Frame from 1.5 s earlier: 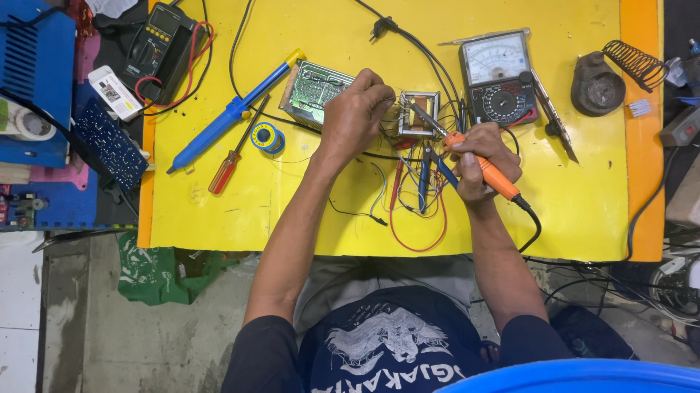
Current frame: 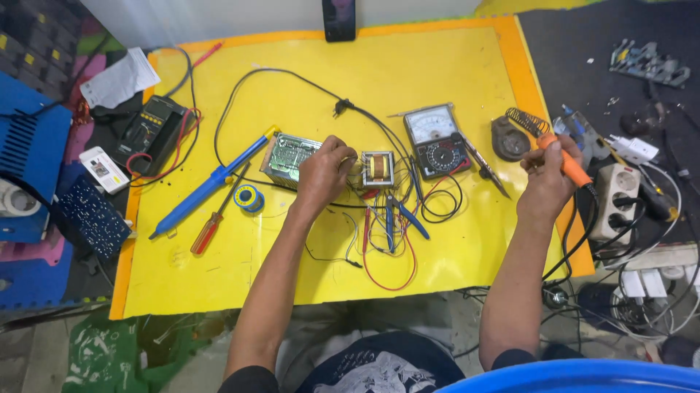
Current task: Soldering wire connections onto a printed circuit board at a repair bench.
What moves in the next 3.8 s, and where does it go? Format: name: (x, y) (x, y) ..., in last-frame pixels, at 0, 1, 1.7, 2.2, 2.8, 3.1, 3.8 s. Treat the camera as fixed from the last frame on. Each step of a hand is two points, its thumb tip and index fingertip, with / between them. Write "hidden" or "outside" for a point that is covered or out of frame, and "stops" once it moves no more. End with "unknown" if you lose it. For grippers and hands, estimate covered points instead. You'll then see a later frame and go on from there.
green circuit board: (291, 159) (291, 159) (313, 156) (314, 181) stops
small transformer: (377, 168) (377, 168) (384, 170) (388, 183) stops
blue-handled cutting pliers: (399, 216) (399, 216) (399, 216) (399, 216) (432, 226) (454, 187) (458, 189)
bunch of thin wires: (386, 237) (386, 237) (386, 237) (386, 237) (386, 237) (386, 237) (465, 178)
left hand: (354, 158)/(354, 154) (361, 156)/(363, 154) (328, 200)/(333, 135) (324, 211)/(320, 159) (373, 245)/(361, 225) (363, 234)/(362, 219) (369, 239)/(373, 217)
right hand: (557, 142)/(555, 138) (392, 186)/(406, 162) (374, 195)/(379, 151) (382, 207)/(381, 165) (422, 235)/(437, 214) (445, 199)/(459, 182) (497, 155)/(503, 161)

